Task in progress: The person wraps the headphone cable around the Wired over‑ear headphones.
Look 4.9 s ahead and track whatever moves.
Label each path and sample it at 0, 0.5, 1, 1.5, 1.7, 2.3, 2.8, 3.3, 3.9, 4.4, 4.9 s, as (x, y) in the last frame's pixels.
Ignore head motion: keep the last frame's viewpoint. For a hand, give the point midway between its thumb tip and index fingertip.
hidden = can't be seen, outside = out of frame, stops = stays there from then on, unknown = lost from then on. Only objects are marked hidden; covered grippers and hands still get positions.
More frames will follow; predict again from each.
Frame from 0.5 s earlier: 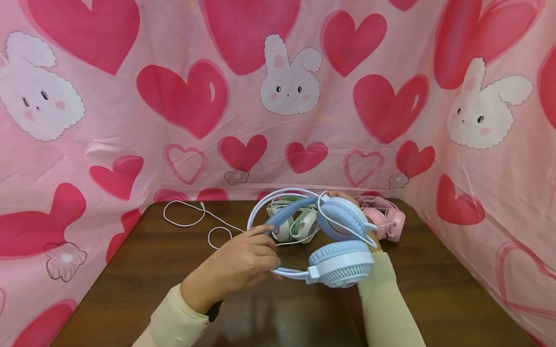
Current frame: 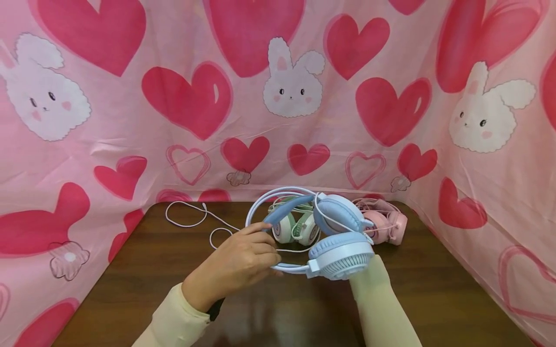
light blue wired over-ear headphones: (321, 235) (314, 223) (294, 206) (291, 208) (294, 208) (288, 201) (275, 192) (270, 197) (266, 202) (265, 202) (273, 210)
left hand: (278, 273) (272, 261) (256, 243) (259, 241) (262, 242) (253, 237) (247, 232) (245, 232) (244, 234) (243, 233) (246, 238)

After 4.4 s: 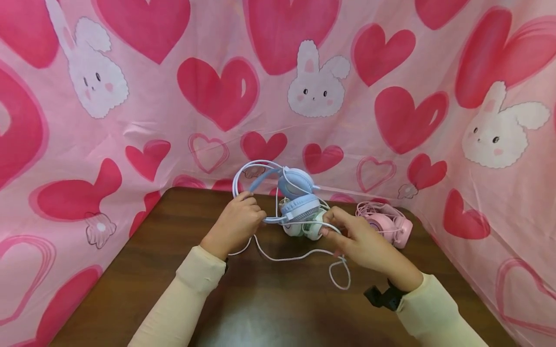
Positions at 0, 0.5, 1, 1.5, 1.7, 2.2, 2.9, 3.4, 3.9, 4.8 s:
light blue wired over-ear headphones: (288, 195) (295, 203) (298, 206) (301, 209) (299, 210) (302, 214) (311, 226) (313, 228) (312, 233) (325, 248)
left hand: (263, 223) (265, 227) (267, 229) (272, 233) (271, 231) (275, 239) (279, 253) (281, 257) (277, 264) (285, 278)
right hand: (324, 234) (339, 220) (347, 206) (358, 191) (354, 195) (366, 184) (353, 169) (347, 168) (341, 168) (330, 178)

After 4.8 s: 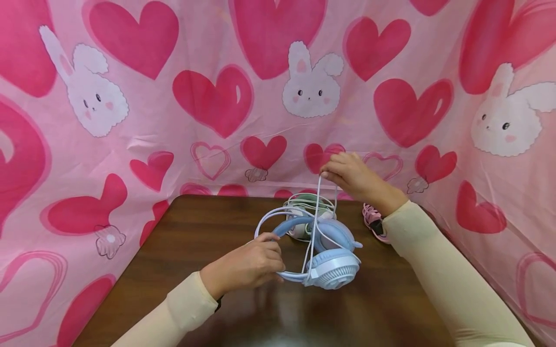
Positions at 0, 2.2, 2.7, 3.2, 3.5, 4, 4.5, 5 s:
light blue wired over-ear headphones: (320, 250) (322, 239) (316, 215) (307, 201) (306, 199) (299, 198) (295, 193) (294, 194)
left hand: (281, 282) (277, 277) (279, 258) (275, 242) (274, 237) (270, 232) (268, 229) (268, 227)

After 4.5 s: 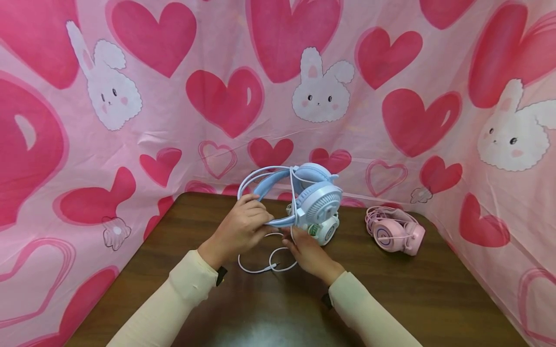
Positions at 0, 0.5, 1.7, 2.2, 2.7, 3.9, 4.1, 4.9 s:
light blue wired over-ear headphones: (302, 196) (301, 196) (291, 193) (287, 194) (282, 197) (300, 206) (302, 208) (307, 215)
left hand: (274, 229) (274, 227) (269, 223) (266, 224) (262, 226) (280, 235) stops
right hand: (281, 240) (278, 244) (273, 259) (273, 263) (277, 262) (305, 240) (310, 235) (340, 213)

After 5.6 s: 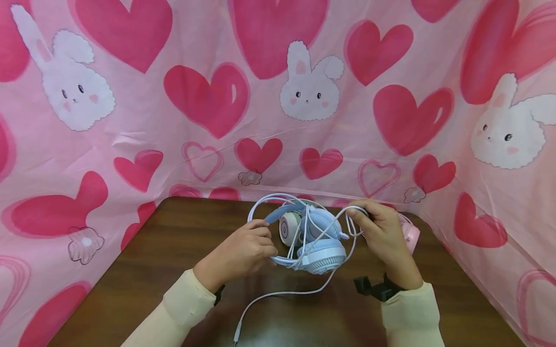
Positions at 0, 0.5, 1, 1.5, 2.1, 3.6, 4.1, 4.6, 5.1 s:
light blue wired over-ear headphones: (309, 235) (314, 247) (319, 251) (315, 248) (320, 245) (330, 226) (316, 215) (317, 203) (320, 203)
left hand: (274, 262) (276, 273) (279, 277) (277, 276) (274, 273) (286, 257) (278, 243) (275, 238) (273, 236)
right hand: (350, 212) (351, 209) (348, 210) (338, 203) (327, 201) (327, 218) (278, 209) (290, 214) (275, 223)

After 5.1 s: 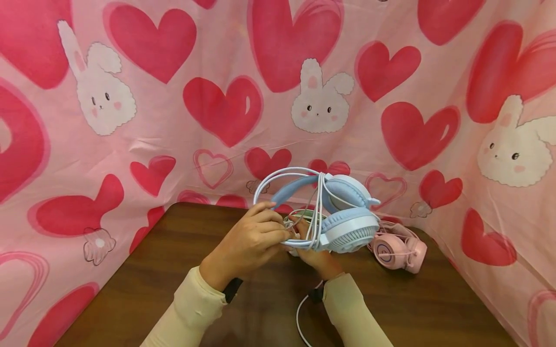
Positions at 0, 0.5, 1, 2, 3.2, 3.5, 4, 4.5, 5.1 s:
light blue wired over-ear headphones: (330, 212) (331, 209) (329, 205) (306, 188) (293, 185) (291, 186) (296, 187) (298, 189) (295, 197)
left hand: (286, 242) (287, 239) (284, 239) (270, 225) (267, 218) (263, 217) (270, 220) (273, 218) (269, 226)
right hand: (284, 230) (282, 241) (276, 244) (269, 244) (265, 240) (263, 245) (273, 257) (277, 267) (280, 280)

